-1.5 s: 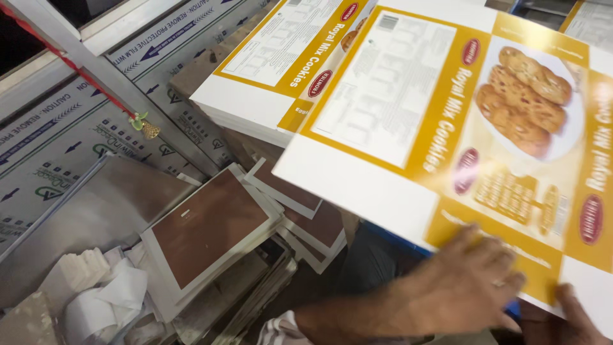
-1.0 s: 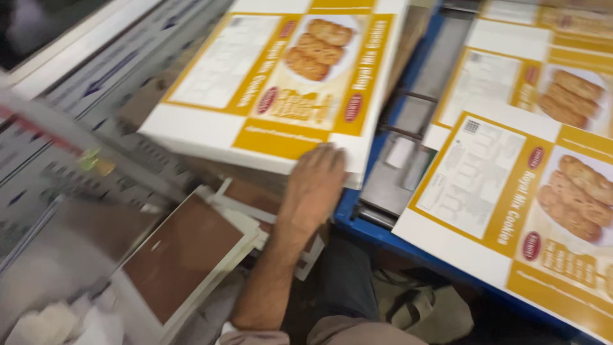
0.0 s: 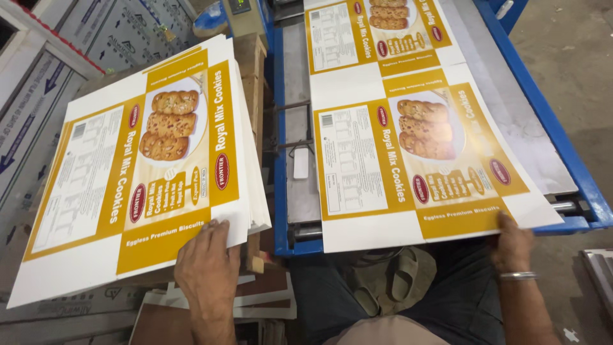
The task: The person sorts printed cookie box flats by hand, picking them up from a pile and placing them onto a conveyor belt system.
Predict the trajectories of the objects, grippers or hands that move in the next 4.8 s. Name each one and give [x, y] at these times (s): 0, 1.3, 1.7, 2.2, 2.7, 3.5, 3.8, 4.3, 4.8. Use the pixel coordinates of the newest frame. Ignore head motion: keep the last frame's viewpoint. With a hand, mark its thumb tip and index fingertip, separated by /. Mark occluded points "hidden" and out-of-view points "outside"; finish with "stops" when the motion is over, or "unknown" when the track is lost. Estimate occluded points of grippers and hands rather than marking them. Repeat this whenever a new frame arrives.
yellow printed cookie box flat: [410, 153] [377, 51] [377, 51] [377, 51] [377, 51] [377, 51] hidden hidden hidden
yellow printed cookie box flat: [144, 163] [354, 155] [411, 161] [407, 168] [338, 54] stops
yellow printed cookie box flat: hidden [135, 162] [135, 162] [140, 167] [136, 159] [272, 172] [385, 153] [409, 188] [402, 157]
yellow printed cookie box flat: hidden hidden hidden hidden hidden [83, 184] [83, 184] [125, 165] [134, 168]
left hand: [232, 238]/[224, 222] [261, 244]/[239, 217] [227, 239]/[220, 219] [228, 241]/[219, 223] [228, 252]/[219, 225] [317, 264]/[296, 233] [233, 238]/[217, 215] [221, 240]/[210, 217] [219, 247]/[213, 225]
right hand: [500, 210]/[498, 205] [478, 197]/[477, 188] [536, 229]/[546, 217] [540, 237]/[545, 226] [476, 225]/[467, 221] [431, 207]/[425, 194] [504, 200]/[513, 186] [538, 261]/[546, 246] [521, 215]/[524, 208]

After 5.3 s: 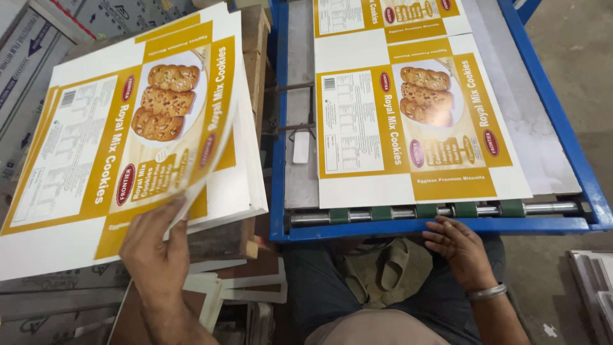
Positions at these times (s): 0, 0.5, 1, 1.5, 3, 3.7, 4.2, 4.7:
yellow printed cookie box flat: [134, 139] [239, 157] [396, 140] [419, 181] [380, 36] stops
yellow printed cookie box flat: hidden [87, 146] [87, 146] [134, 133] [272, 161] [420, 172] [413, 167] [374, 33]
yellow printed cookie box flat: hidden hidden hidden hidden [92, 150] [132, 134] stops
left hand: [181, 221]/[179, 198] [373, 264]/[356, 218] [229, 215]/[211, 189] [226, 218]/[214, 197] [315, 253]/[291, 214] [218, 199]/[208, 188] [225, 216]/[214, 200] [229, 225]/[214, 203]
right hand: [447, 223]/[436, 218] [395, 216]/[383, 199] [520, 203]/[524, 192] [550, 270]/[553, 259] [437, 203]/[433, 186] [538, 256]/[547, 242] [537, 244]/[545, 231] [470, 228]/[458, 225]

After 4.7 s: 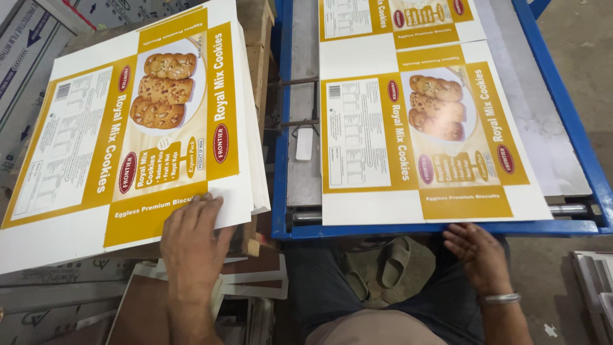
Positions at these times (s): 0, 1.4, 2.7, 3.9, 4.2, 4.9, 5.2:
yellow printed cookie box flat: [139, 132] [421, 154] [380, 23] stops
yellow printed cookie box flat: hidden [135, 125] [137, 130] [420, 145] [421, 172] [414, 127] [381, 17]
left hand: [232, 223]/[218, 200] [225, 213]/[215, 190] [184, 222]/[182, 196] [226, 213]/[214, 188] [222, 211]/[214, 192] [225, 228]/[213, 198] [187, 218]/[181, 191]
right hand: [474, 227]/[462, 224] [536, 233]/[546, 221] [463, 226]/[450, 221] [538, 217]/[547, 207] [547, 266]/[553, 253] [490, 209]/[481, 209] [458, 220]/[443, 216]

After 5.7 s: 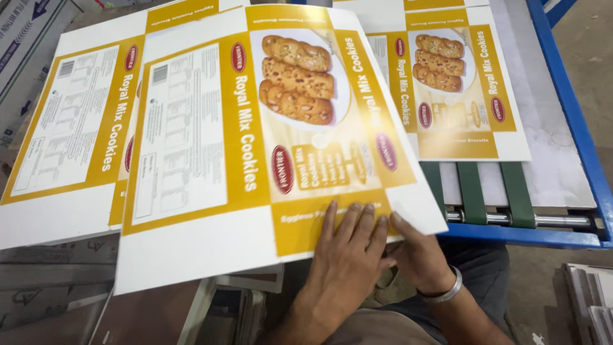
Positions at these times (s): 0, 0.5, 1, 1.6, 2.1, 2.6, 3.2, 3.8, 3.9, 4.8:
yellow printed cookie box flat: [268, 129] [421, 140] [432, 176] [432, 134] [412, 11] stops
yellow printed cookie box flat: [101, 115] [101, 115] [150, 105] [159, 109] [157, 114] [309, 132] [439, 163] [429, 152] [427, 145] [416, 10]
yellow printed cookie box flat: hidden hidden hidden hidden hidden [121, 114] [156, 104] [159, 113] [159, 114] [248, 127]
left hand: [389, 261]/[381, 217] [238, 204]/[231, 175] [235, 212]/[227, 186] [245, 219]/[232, 193] [205, 198]/[202, 168] [334, 249]/[319, 213] [242, 206]/[236, 180] [248, 221]/[239, 191] [250, 222]/[238, 191] [382, 251]/[372, 208]
right hand: [397, 219]/[385, 200] [515, 211]/[530, 199] [534, 272]/[546, 257] [498, 217]/[493, 210] [451, 225]/[437, 215] [442, 205]/[438, 191] [542, 250]/[554, 237] [534, 230]/[538, 223] [522, 221]/[522, 214] [389, 218]/[377, 194]

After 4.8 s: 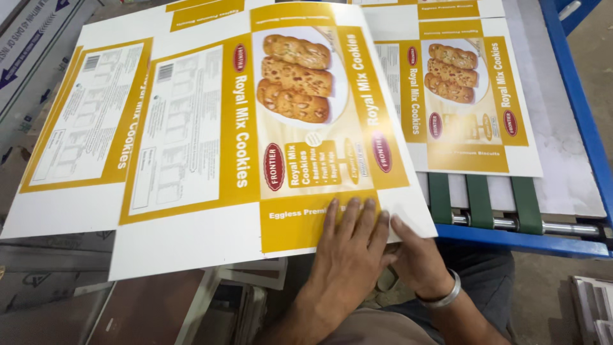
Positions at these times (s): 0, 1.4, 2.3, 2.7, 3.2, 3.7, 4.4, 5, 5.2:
yellow printed cookie box flat: [263, 125] [442, 165] [443, 22] [443, 22] [443, 22] [443, 22] [443, 22] hidden hidden
yellow printed cookie box flat: [105, 110] [177, 105] [249, 118] [357, 135] [449, 158] [443, 172] [449, 16] stops
yellow printed cookie box flat: hidden hidden [98, 94] [98, 94] [171, 91] [164, 96] [170, 103] [287, 118] [348, 130]
left hand: [391, 256]/[383, 212] [245, 198]/[241, 182] [355, 231]/[361, 201] [297, 227]/[269, 186] [246, 187]/[244, 171] [235, 192]/[231, 171] [221, 211]/[228, 172] [373, 258]/[360, 207] [302, 232]/[273, 184]
right hand: [398, 222]/[386, 197] [553, 253]/[563, 243] [399, 237]/[381, 217] [483, 211]/[483, 199] [553, 257]/[564, 249] [551, 275]/[559, 263] [459, 238]/[445, 232] [418, 210]/[412, 192] [486, 207]/[485, 197]

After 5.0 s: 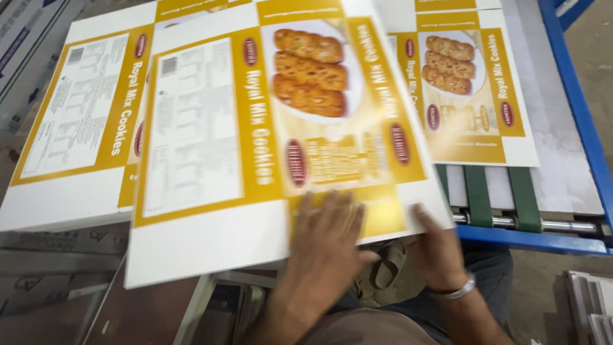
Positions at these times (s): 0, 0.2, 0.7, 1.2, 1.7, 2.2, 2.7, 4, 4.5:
yellow printed cookie box flat: [278, 120] [340, 130] [446, 152] [447, 159] [461, 96] stops
yellow printed cookie box flat: [110, 101] [110, 101] [163, 91] [169, 98] [166, 107] [217, 116] [363, 138] [433, 139] [427, 107]
yellow printed cookie box flat: hidden hidden hidden hidden hidden [81, 98] [81, 98] [157, 95] [147, 94]
left hand: [372, 257]/[357, 206] [300, 232]/[269, 185] [233, 174]/[227, 162] [233, 203]/[229, 181] [232, 216]/[227, 187] [303, 215]/[300, 187] [281, 220]/[253, 181] [233, 204]/[222, 177] [160, 168]/[160, 150]
right hand: [416, 208]/[410, 191] [484, 204]/[483, 194] [556, 248]/[565, 236] [556, 265]/[564, 254] [474, 232]/[463, 227] [409, 229]/[390, 212] [491, 207]/[496, 194] [505, 224]/[500, 216] [462, 231]/[448, 224]

